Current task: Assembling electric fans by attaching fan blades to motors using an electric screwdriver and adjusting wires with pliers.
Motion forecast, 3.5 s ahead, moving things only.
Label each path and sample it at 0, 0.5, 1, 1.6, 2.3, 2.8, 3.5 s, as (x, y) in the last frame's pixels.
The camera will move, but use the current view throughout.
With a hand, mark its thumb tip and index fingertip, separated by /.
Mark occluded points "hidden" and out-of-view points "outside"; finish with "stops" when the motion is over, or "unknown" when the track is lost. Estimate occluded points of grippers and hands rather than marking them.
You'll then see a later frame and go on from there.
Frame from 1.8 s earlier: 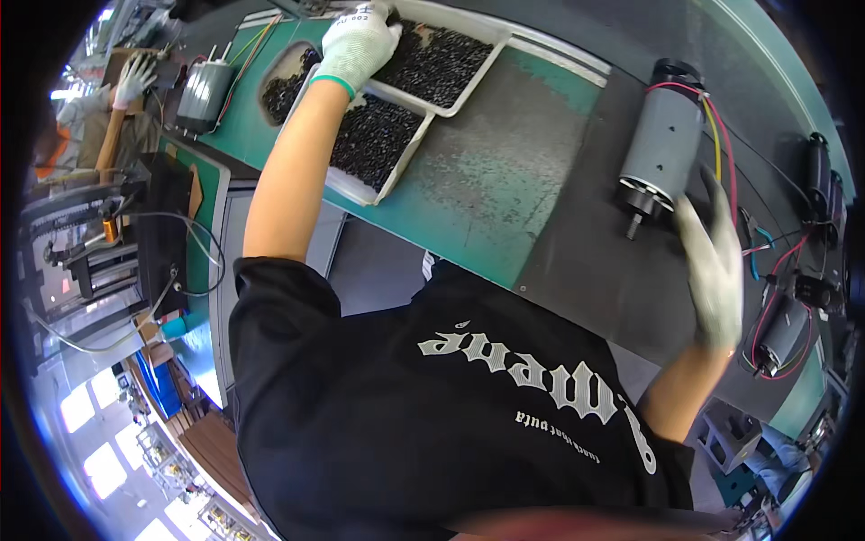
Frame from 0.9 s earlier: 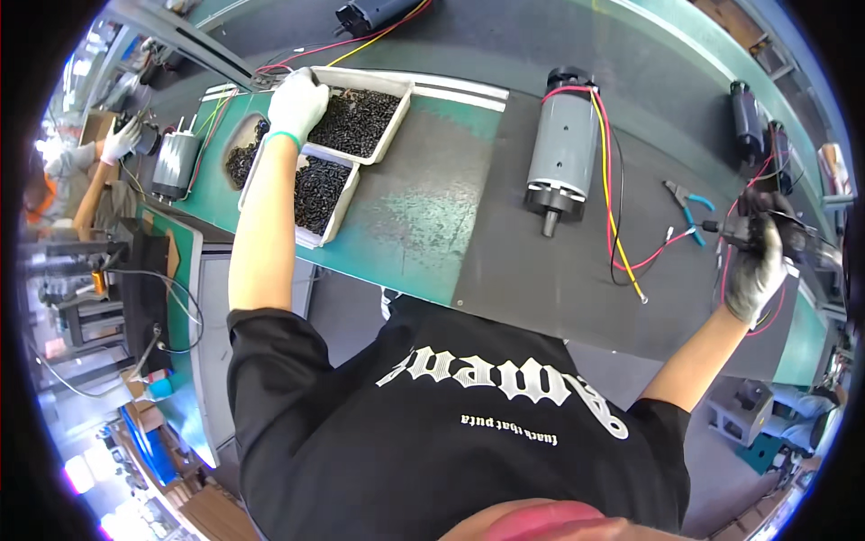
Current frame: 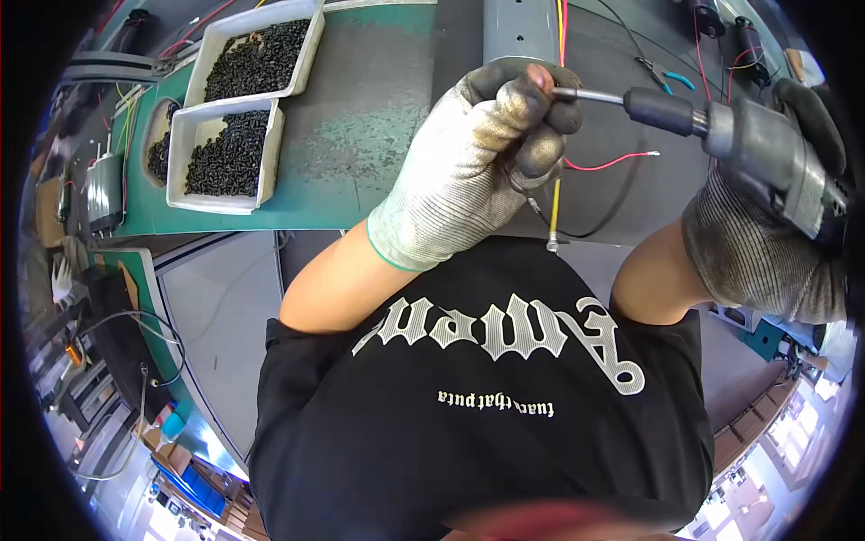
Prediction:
grey cylindrical motor with black fan and wires: (522, 27) (522, 27) (524, 63) (528, 66) (520, 33) stops
black and grey power screwdriver: (766, 153) (691, 158) (668, 87) (660, 93) (717, 111) (717, 142) (744, 140)
left hand: (520, 75)/(554, 84) (539, 154)/(558, 196) (509, 115)/(531, 118) (525, 116)/(545, 127) (540, 129)/(522, 132) (209, 136)/(199, 120) (537, 84)/(570, 86)

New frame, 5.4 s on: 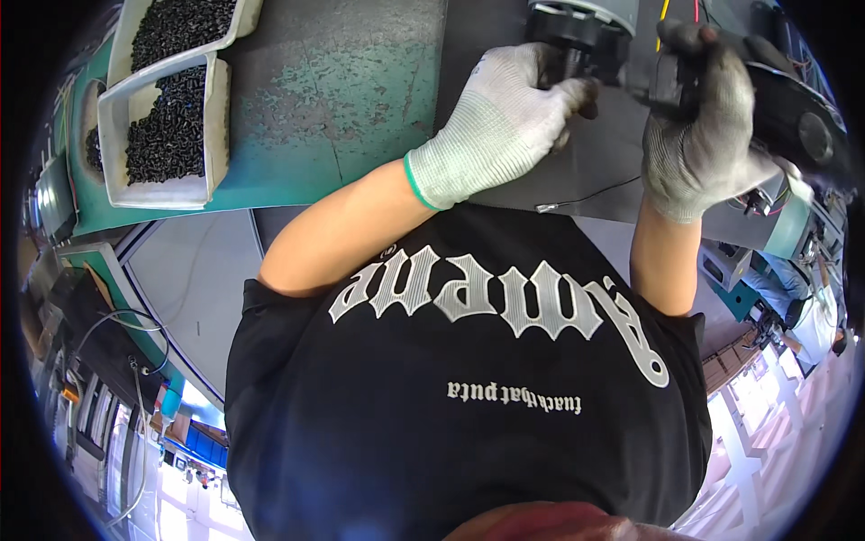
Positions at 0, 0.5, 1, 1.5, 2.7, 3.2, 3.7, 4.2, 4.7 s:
grey cylindrical motor with black fan and wires: (581, 20) (565, 26) (555, 10) (572, 20) (574, 5) outside outside stops
black and grey power screwdriver: (737, 97) (767, 145) (780, 169) (768, 164) (815, 114) (811, 122) (806, 129) stops
blue-handled pliers: (731, 83) (731, 83) (731, 83) (731, 83) (731, 83) (750, 117) (763, 146) (748, 151) (747, 142)
left hand: (590, 85)/(579, 98) (559, 75)/(581, 81) (542, 56)/(571, 79) (562, 73)/(580, 99) (561, 63)/(583, 94) (557, 87)/(535, 82) (86, 141)/(81, 143) (101, 106)/(96, 108) (82, 124)/(84, 111)
right hand: (738, 85)/(736, 50) (802, 137)/(806, 107) unknown

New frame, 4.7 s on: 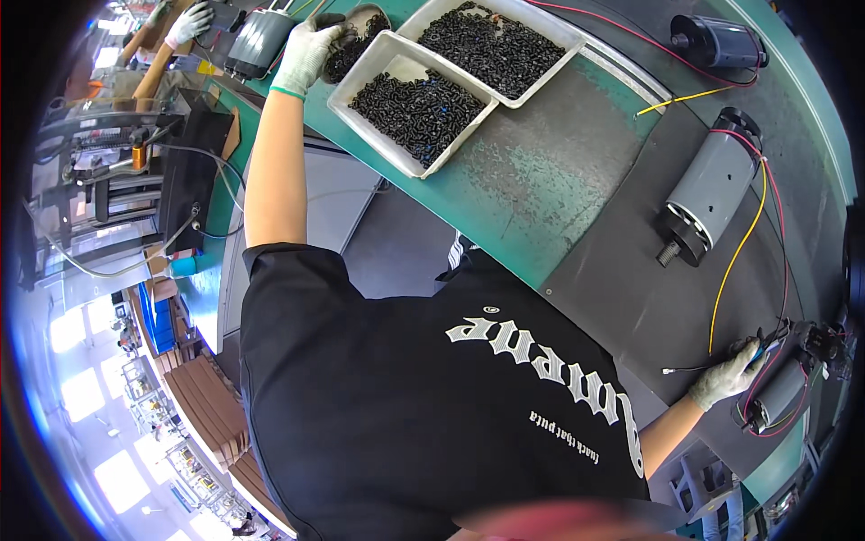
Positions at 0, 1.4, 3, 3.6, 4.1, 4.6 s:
grey cylindrical motor with black fan and wires: (711, 185) (711, 185) (711, 185) (711, 185) (707, 190) (751, 310)
blue-handled pliers: (766, 346) (766, 345) hidden (801, 303) (765, 186) (784, 399)
left hand: (338, 24)/(344, 17) (341, 27)/(342, 24) (807, 236)/(801, 246) (791, 220)/(786, 230) (757, 144)/(720, 110) (740, 368)/(794, 225)

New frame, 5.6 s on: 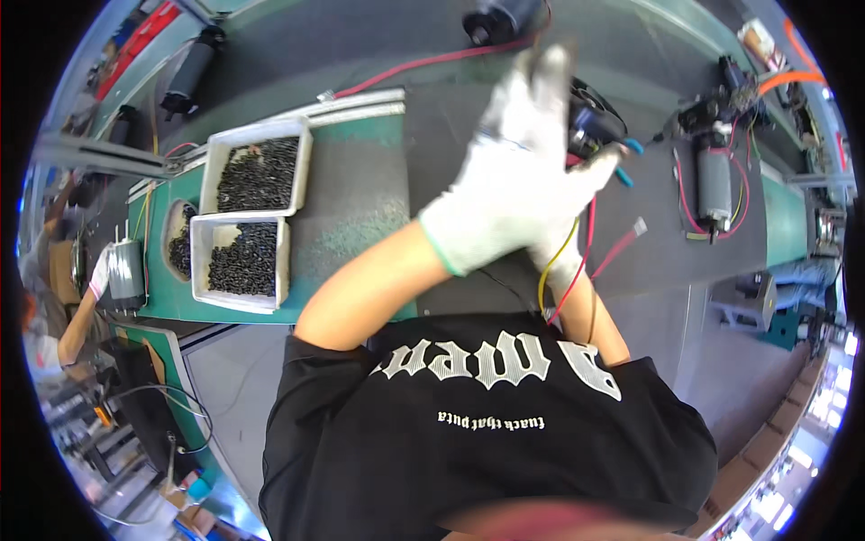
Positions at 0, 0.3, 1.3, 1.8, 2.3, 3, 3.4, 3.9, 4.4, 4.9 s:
grey cylindrical motor with black fan and wires: (584, 128) (635, 43) hidden hidden hidden hidden hidden hidden hidden hidden
grey cylindrical motor with black fan and wires: (503, 18) (503, 18) (486, 37) (486, 138) stops
black and grey power screwdriver: (707, 114) (707, 114) (707, 114) (707, 114) (701, 100) (710, 193) (672, 194) (668, 192) (664, 154) (634, 225)
left hand: (599, 157)/(560, 53) (555, 301)/(555, 245) (537, 268)/(525, 259) (249, 144)/(237, 138) (248, 141)/(239, 127) (254, 140)/(242, 130) (249, 149)/(243, 137) (246, 152)/(239, 142) (452, 211)/(476, 198) (510, 251)/(514, 263)
right hand: (509, 225)/(539, 145) (615, 25)/(617, 35) (488, 46)/(474, 33) (616, 147)/(609, 118) (705, 107)/(699, 90) (744, 187)/(736, 148) (684, 182)/(682, 132) (676, 177)/(676, 137) (692, 169)/(712, 140) (675, 203)/(690, 172)

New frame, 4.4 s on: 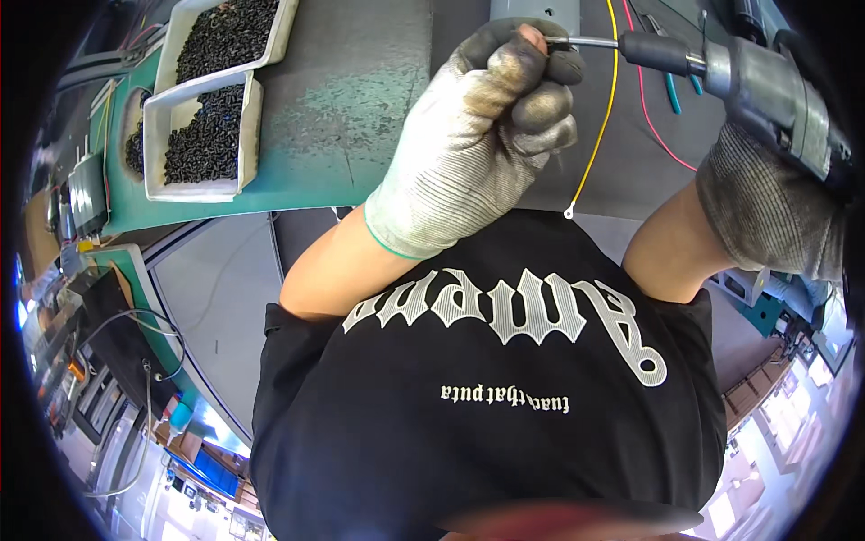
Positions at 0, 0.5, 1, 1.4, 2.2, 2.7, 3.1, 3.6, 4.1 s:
grey cylindrical motor with black fan and wires: (537, 14) (537, 14) (543, 56) (544, 55) (561, 49) (557, 15) (558, 8) stops
black and grey power screwdriver: (770, 97) (714, 152) (711, 110) (679, 87) (691, 101) (725, 98) (742, 147) (757, 161) (760, 165)
left hand: (516, 54)/(556, 47) (565, 139)/(562, 156) (525, 93)/(548, 99) (524, 91)/(560, 105) (549, 97)/(578, 114) (560, 97)/(569, 127) (189, 115)/(179, 113) (181, 137)/(169, 133) (482, 99)/(498, 77)
right hand: (800, 132)/(819, 117) (774, 156)/(789, 132) (759, 125)/(766, 100) (727, 94)/(732, 65) (742, 105)/(735, 70) (756, 92)/(740, 51) (768, 150)/(759, 121) (740, 140)/(756, 120) unknown

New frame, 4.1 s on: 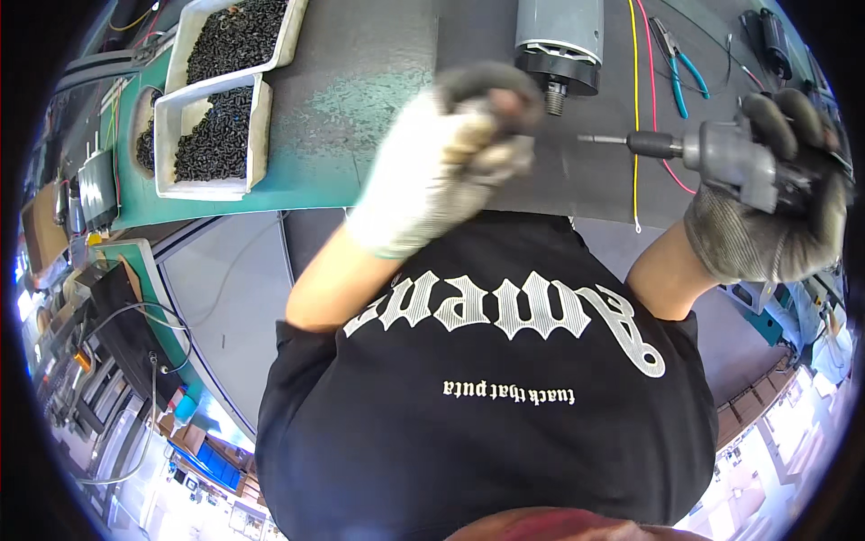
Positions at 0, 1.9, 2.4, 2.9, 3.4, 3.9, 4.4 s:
grey cylindrical motor with black fan and wires: (560, 35) (578, 54) (560, 37) (573, 12) (573, 12) (573, 12) (584, 51)
black and grey power screwdriver: (757, 169) (683, 93) (805, 98) (792, 89) stops
blue-handled pliers: (676, 64) (676, 64) (676, 64) (680, 63) (691, 65) (730, 70) (772, 110)
left hand: (475, 107)/(492, 84) (579, 111)/(584, 127) (556, 119)/(531, 107) (161, 147)/(161, 149) (151, 120)/(144, 124) (331, 20)/(339, 2) (664, 3)/outside

